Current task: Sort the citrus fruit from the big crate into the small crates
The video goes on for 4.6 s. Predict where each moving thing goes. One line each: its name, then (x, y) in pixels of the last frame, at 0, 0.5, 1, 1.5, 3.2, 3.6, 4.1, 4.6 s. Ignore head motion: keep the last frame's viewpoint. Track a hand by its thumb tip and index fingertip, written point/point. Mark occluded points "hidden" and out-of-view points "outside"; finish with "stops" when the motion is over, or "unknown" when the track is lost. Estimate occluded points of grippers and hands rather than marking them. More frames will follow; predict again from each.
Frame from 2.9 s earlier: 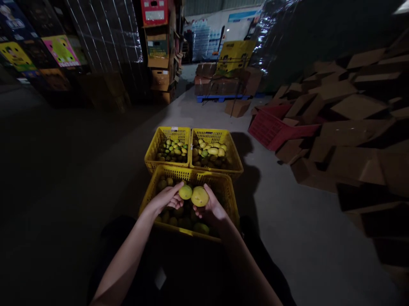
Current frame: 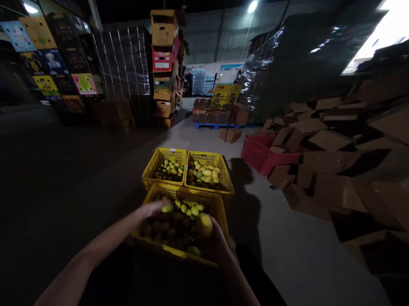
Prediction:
large blemished yellow lemon: hidden hidden hidden hidden (173, 213) (188, 198) (221, 205) (227, 208)
left hand: (167, 189)/(170, 196) (170, 232)/(169, 224) (157, 223)/(156, 219) (162, 224)/(159, 220) (156, 212)/(153, 209) (162, 222)/(159, 218) (184, 225)/(180, 225) (188, 232)/(184, 231)

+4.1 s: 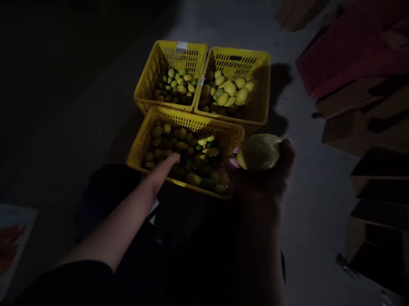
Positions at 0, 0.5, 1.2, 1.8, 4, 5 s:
large blemished yellow lemon: (259, 152) (270, 158) (226, 149) (226, 155) hidden (195, 137)
small green citrus with yellow patch: hidden hidden (187, 119) (188, 150) (177, 137) (168, 122)
left hand: (190, 158)/(185, 157) (194, 161)/(190, 160) (179, 110)/(184, 119) (181, 163)/(186, 139) (183, 139)/(181, 136) (154, 121)/(162, 114)
right hand: (285, 138)/(261, 142) (298, 143)/(265, 145) (238, 138)/(223, 132) (204, 158)/(235, 138) unknown

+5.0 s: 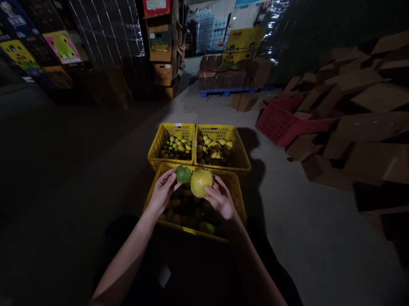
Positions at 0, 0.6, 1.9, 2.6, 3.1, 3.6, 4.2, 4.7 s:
large blemished yellow lemon: (201, 183) (201, 185) (206, 191) (192, 205) (194, 200) (191, 197) (195, 196) (194, 193)
small green citrus with yellow patch: (183, 174) (182, 179) (188, 181) (176, 190) (173, 196) (172, 195) (171, 189) (172, 185)
left hand: (177, 174)/(178, 170) (188, 185)/(188, 175) (181, 178)/(182, 175) (172, 173)/(181, 179) (167, 173)/(171, 189) (168, 176)/(169, 184) (165, 180)/(168, 179) (167, 176)/(175, 178)
right hand: (206, 186)/(207, 176) (210, 178)/(202, 178) (216, 174)/(203, 178) (196, 182)/(192, 192) (200, 180)/(196, 190) (197, 181)/(189, 186) (199, 183)/(193, 185) (198, 183)/(198, 186)

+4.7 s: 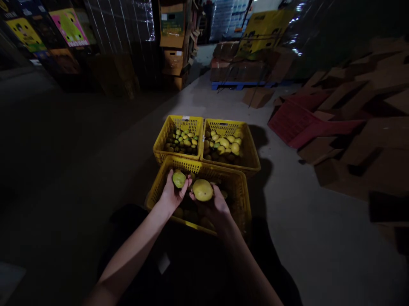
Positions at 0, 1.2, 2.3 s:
small green citrus with yellow patch: (179, 179) (188, 181) (190, 180)
left hand: (174, 171)/(183, 173) (190, 191)/(194, 173) (193, 177)/(191, 174)
right hand: (207, 180)/(206, 183) (204, 193)/(210, 172) (218, 179)/(212, 176)

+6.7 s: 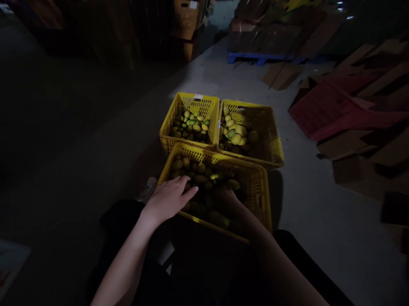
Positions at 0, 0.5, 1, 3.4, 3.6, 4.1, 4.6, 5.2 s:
small dark green citrus: hidden hidden hidden (211, 185) (213, 184) (225, 190) (220, 190) (221, 188)
large greenish-yellow lemon: hidden hidden hidden (261, 202) (249, 193) (249, 199) (251, 199) (244, 198)
left hand: (197, 188)/(194, 182) (199, 196)/(194, 187) (200, 199)/(194, 189) (218, 193)/(214, 173) (215, 193)/(214, 175) (226, 198)/(224, 181) (219, 181)/(226, 190) (215, 184)/(225, 199)

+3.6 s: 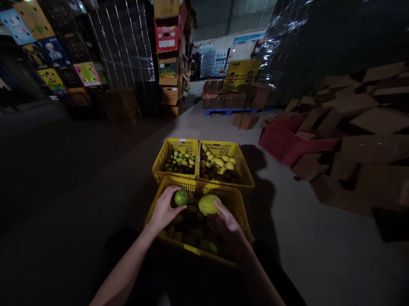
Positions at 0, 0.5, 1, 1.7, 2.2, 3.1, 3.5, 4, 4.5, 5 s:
small dark green citrus: (181, 198) (186, 199) (186, 201) (185, 199) (187, 202) (188, 205) (185, 202) (188, 204) (187, 205) (191, 199)
large greenish-yellow lemon: (209, 204) (206, 206) (205, 205) (202, 205) (203, 208) (208, 203) (204, 205) (203, 210) (203, 212) (208, 201)
left hand: (184, 205)/(181, 191) (188, 205)/(185, 192) (181, 192)/(193, 203) (179, 194)/(191, 209) (181, 194)/(187, 200) (197, 214)/(190, 197) (191, 203)/(188, 198) (182, 193)/(188, 219) (181, 192)/(191, 216) (195, 210)/(186, 192)
right hand: (213, 200)/(211, 202) (211, 201)/(203, 199) (210, 201)/(203, 201) (194, 215)/(202, 197) (195, 218)/(201, 198) (203, 209)/(208, 193) (196, 212)/(208, 195) (206, 197)/(195, 207) (206, 198)/(192, 208) (200, 207)/(212, 191)

